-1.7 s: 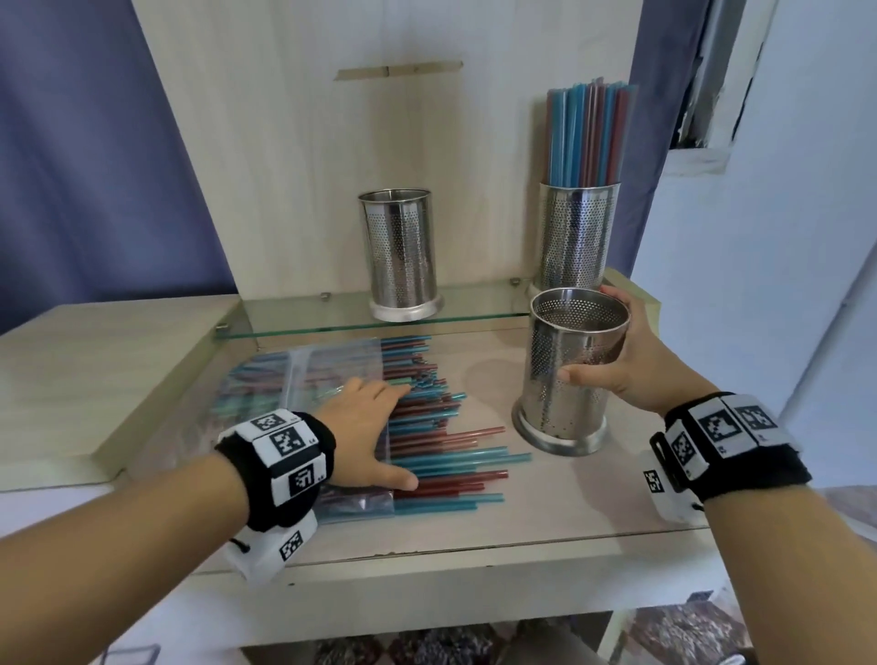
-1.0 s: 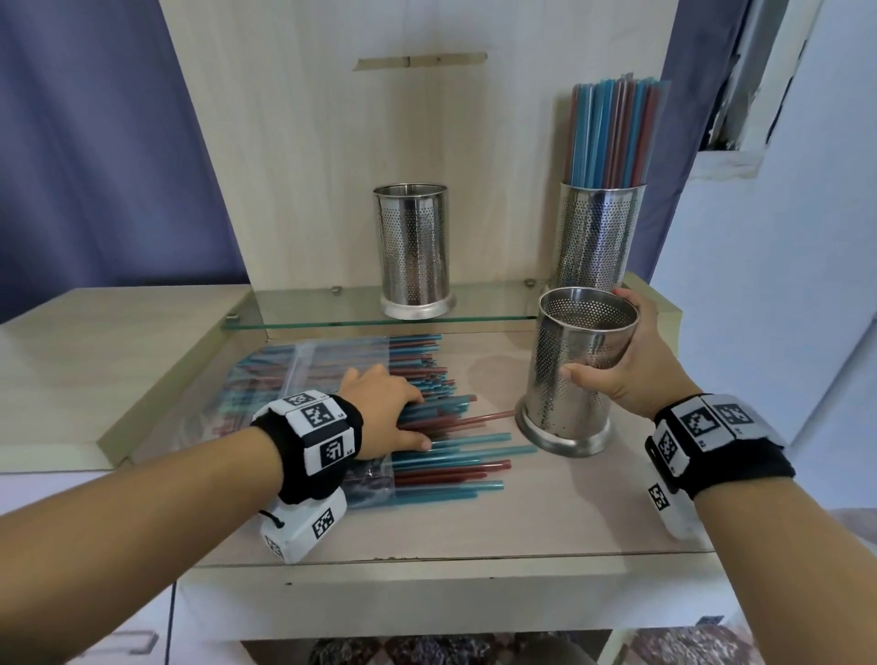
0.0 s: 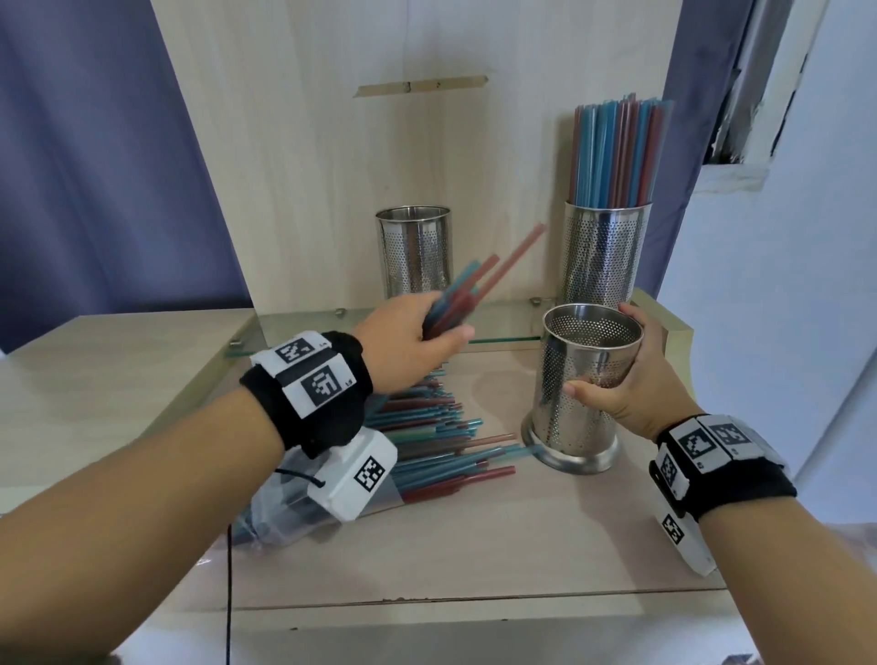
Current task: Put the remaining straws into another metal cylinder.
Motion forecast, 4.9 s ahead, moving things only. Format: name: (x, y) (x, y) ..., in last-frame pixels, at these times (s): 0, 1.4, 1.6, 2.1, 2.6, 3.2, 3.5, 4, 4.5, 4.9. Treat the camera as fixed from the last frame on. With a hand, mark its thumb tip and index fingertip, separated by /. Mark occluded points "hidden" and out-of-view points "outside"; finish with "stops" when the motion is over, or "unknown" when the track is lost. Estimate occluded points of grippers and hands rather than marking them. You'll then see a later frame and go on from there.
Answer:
perforated metal cylinder: (582, 388) (607, 366) stops
bunch of red and blue straws: (441, 313) (516, 339) (515, 350) (556, 395) (576, 384) (593, 399) (591, 401) (548, 387) (541, 397) (542, 400)
small bunch of red and blue straws: hidden hidden hidden hidden hidden (443, 385) (446, 318) (479, 314) (507, 352) hidden
left hand: (475, 325)/(446, 335) (438, 102)/(389, 3) (503, 165)/(513, 101) (464, 265)/(484, 229) (429, 479)/(399, 430) (456, 397)/(434, 397) (475, 336)/(448, 332) (525, 271)/(532, 297) (546, 307)/(525, 291) (558, 156)/(562, 93)
right hand: (567, 388)/(617, 309) (475, 354)/(501, 369) (471, 366)/(493, 380) (507, 397)/(526, 410) (528, 389)/(540, 399) (540, 396)/(555, 414) (538, 394)/(550, 411) (491, 408)/(499, 368) (487, 427)/(500, 416) (499, 419)/(526, 416)

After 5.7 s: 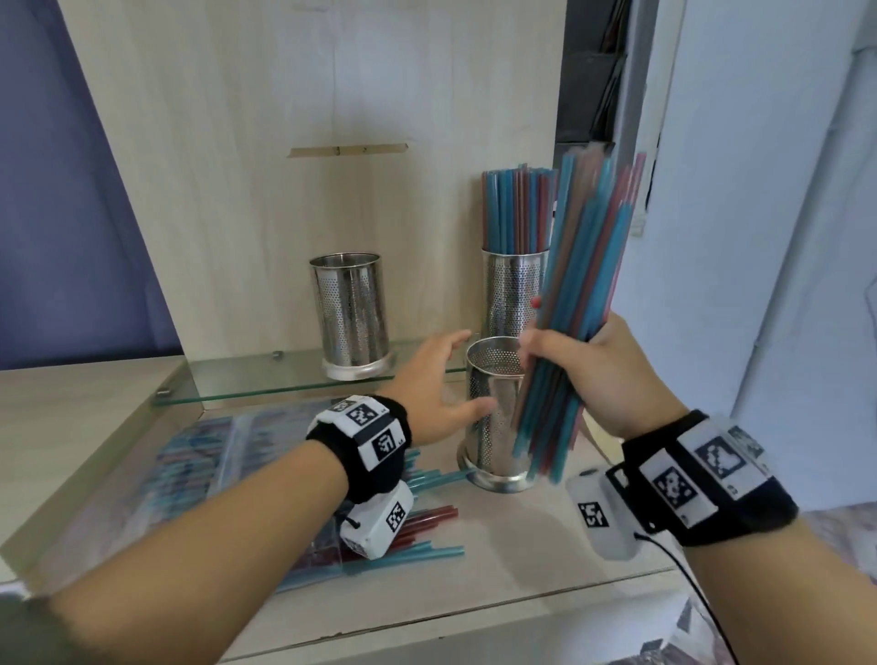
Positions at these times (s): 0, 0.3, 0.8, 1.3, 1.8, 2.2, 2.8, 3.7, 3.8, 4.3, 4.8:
perforated metal cylinder: (499, 413) (509, 405) (499, 395) (490, 401) (491, 408) (489, 410) (479, 421) (456, 424) (458, 422) (471, 407) (462, 410)
bunch of red and blue straws: (575, 318) (614, 191) (527, 270) (493, 324) (501, 321) (474, 325) stops
left hand: (498, 401)/(470, 328) (525, 395)/(478, 328) (525, 402)/(489, 340) (522, 403)/(490, 338) (523, 403)/(490, 337) (522, 403)/(492, 338) (370, 460)/(367, 418) (366, 466)/(346, 421) (367, 465)/(346, 420) stops
right hand: (518, 337)/(524, 323) (543, 225)/(553, 209) (490, 301)/(499, 294) (473, 321)/(500, 289) (499, 327)/(501, 319) (496, 384)/(506, 338) (488, 406)/(526, 342) (472, 411)/(509, 349) (471, 408)/(508, 348) (483, 391)/(509, 341) (460, 400)/(492, 343)

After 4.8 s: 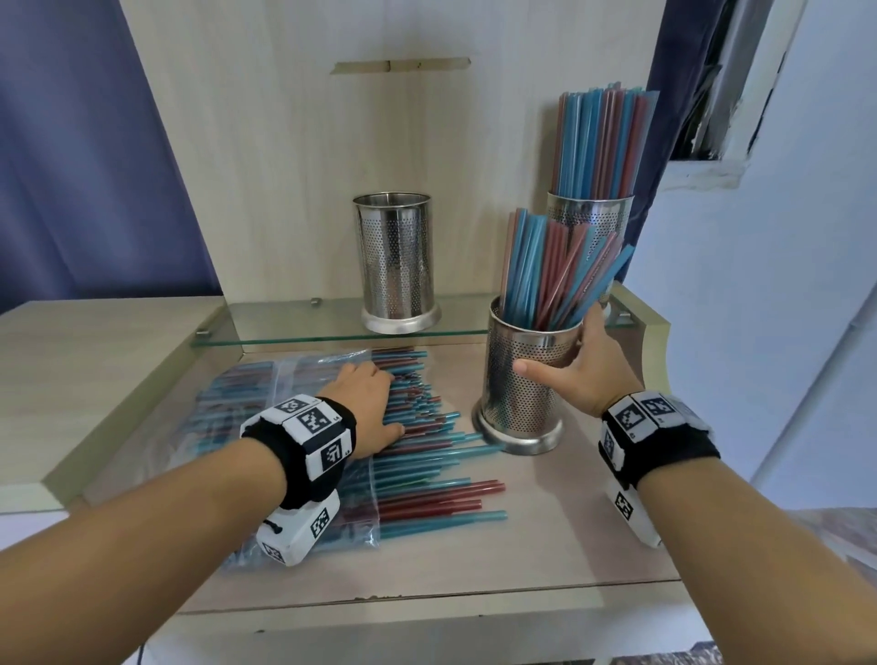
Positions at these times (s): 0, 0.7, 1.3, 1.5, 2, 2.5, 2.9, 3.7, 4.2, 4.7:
bunch of mostly blue straws: hidden (403, 380) (420, 375) (427, 359) (463, 266) (436, 279) (432, 317) (514, 341) (534, 345) (545, 355)
small bunch of red and blue straws: hidden hidden hidden hidden hidden hidden hidden hidden (406, 395) (421, 266)
left hand: (408, 421)/(390, 370) (395, 410)/(382, 392) (432, 381)/(422, 372) (442, 367)/(431, 353) (497, 274)/(487, 259) (467, 142)/(467, 167) (456, 155)/(476, 204) (410, 435)/(395, 387) (407, 402)/(394, 396) (459, 270)/(438, 278)
right hand: (513, 366)/(554, 303) (515, 367)/(555, 300) (514, 365)/(555, 302) (515, 365)/(557, 305) (514, 367)/(553, 303) (499, 300)/(525, 228) (394, 368)/(404, 362) (473, 361)/(477, 366) (492, 360)/(497, 368) (495, 367)/(502, 372)

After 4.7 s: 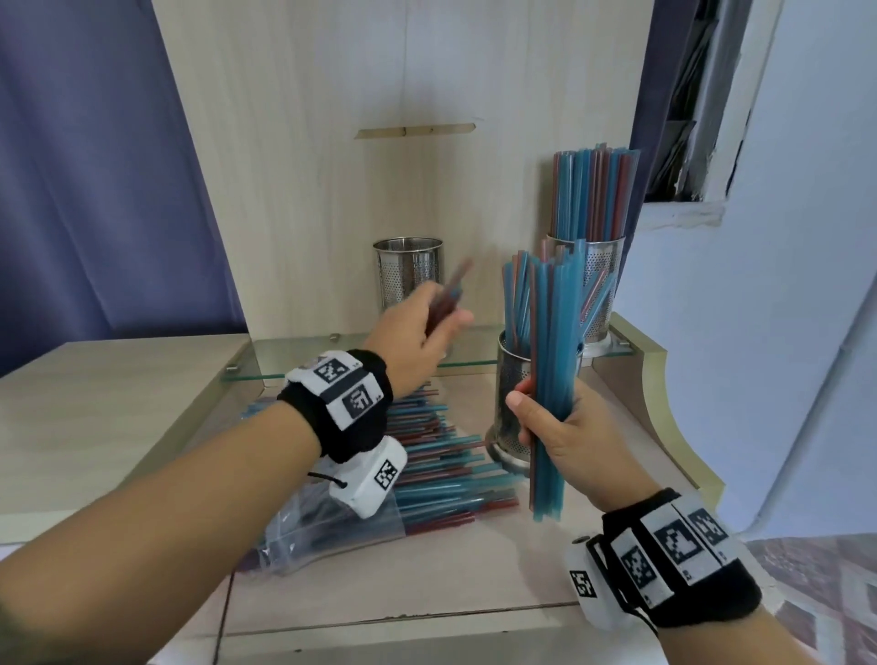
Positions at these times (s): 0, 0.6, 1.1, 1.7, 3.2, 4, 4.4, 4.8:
perforated metal cylinder: (513, 400) (513, 400) (513, 400) (513, 400) (539, 420) stops
bunch of mostly blue straws: (554, 381) (522, 367) (536, 385) (587, 408) (531, 287) (528, 295) stops
small bunch of red and blue straws: (441, 304) (463, 311) hidden hidden hidden hidden hidden hidden
left hand: (475, 307)/(456, 314) (489, 210)/(515, 250) (548, 203)/(564, 186) (598, 274)/(589, 239) (569, 400)/(517, 334) (422, 429)/(412, 391) (430, 456)/(413, 422) (429, 460)/(414, 426)
right hand: (510, 393)/(516, 398) (466, 399)/(508, 401) (489, 414)/(509, 413) (531, 431)/(556, 434) (512, 299)/(562, 242) (516, 394)/(564, 346) (520, 395)/(571, 338) (523, 398)/(570, 340)

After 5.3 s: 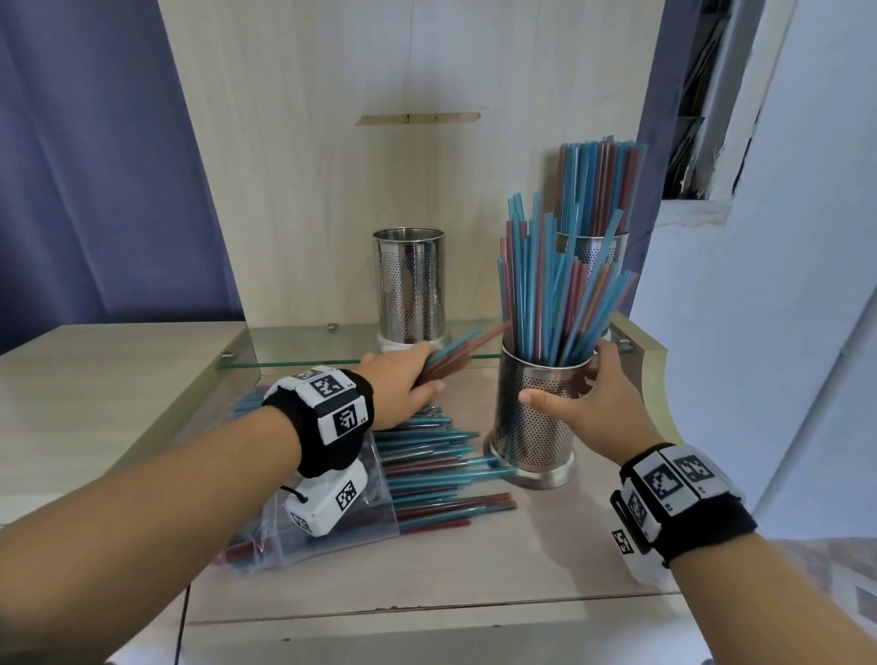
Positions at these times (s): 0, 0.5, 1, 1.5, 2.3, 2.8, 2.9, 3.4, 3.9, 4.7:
bunch of mostly red straws: (438, 363) (405, 303) (470, 345) (495, 379) (576, 389) (580, 396) (579, 398) (553, 392) (481, 353) (593, 347)
small bunch of blue and red straws: hidden hidden hidden hidden (436, 447) (442, 456) (440, 447) (433, 313) (434, 302) hidden
left hand: (447, 379)/(432, 370) (432, 263)/(435, 275) (487, 264)/(507, 274) (435, 172)/(417, 97) (427, 440)/(422, 411) (429, 469)/(412, 449) (432, 456)/(416, 443) (441, 331)/(434, 337) (469, 270)/(496, 259) (513, 188)/(499, 137)
right hand: (521, 395)/(571, 341) (528, 381)/(593, 301) (430, 381)/(447, 357) (462, 400)/(474, 408) (531, 396)/(547, 409) (534, 402)/(547, 411) (533, 403)/(546, 415) (502, 397)/(520, 401) (423, 382)/(459, 385) (548, 354)/(553, 357)

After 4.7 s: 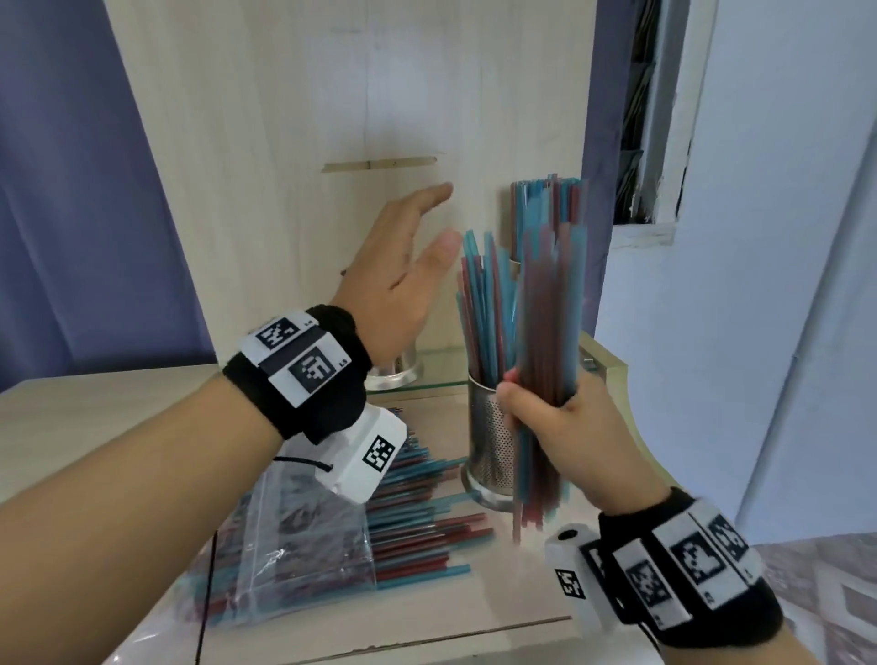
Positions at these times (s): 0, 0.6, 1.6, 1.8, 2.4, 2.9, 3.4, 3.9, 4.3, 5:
perforated metal cylinder: (492, 441) (517, 437) (504, 448) (507, 445) stops
bunch of mostly red straws: (547, 370) (582, 210) (510, 298) (504, 309) (513, 331) stops
left hand: (455, 233)/(442, 186) (536, 410)/(483, 311) (523, 410)/(457, 313) (530, 408)/(459, 313) (533, 411)/(462, 313) (532, 410)/(461, 312) (511, 440)/(460, 319) (391, 487)/(376, 432) (399, 497)/(386, 443) (389, 474)/(373, 460)
right hand: (505, 380)/(510, 382) (522, 238)/(530, 241) (492, 301)/(561, 246) (490, 290)/(534, 221) (509, 293)/(499, 258) (486, 273)/(478, 272) (538, 334)/(555, 265) (483, 409)/(531, 362) (489, 411)/(540, 360) (491, 413)/(542, 361)

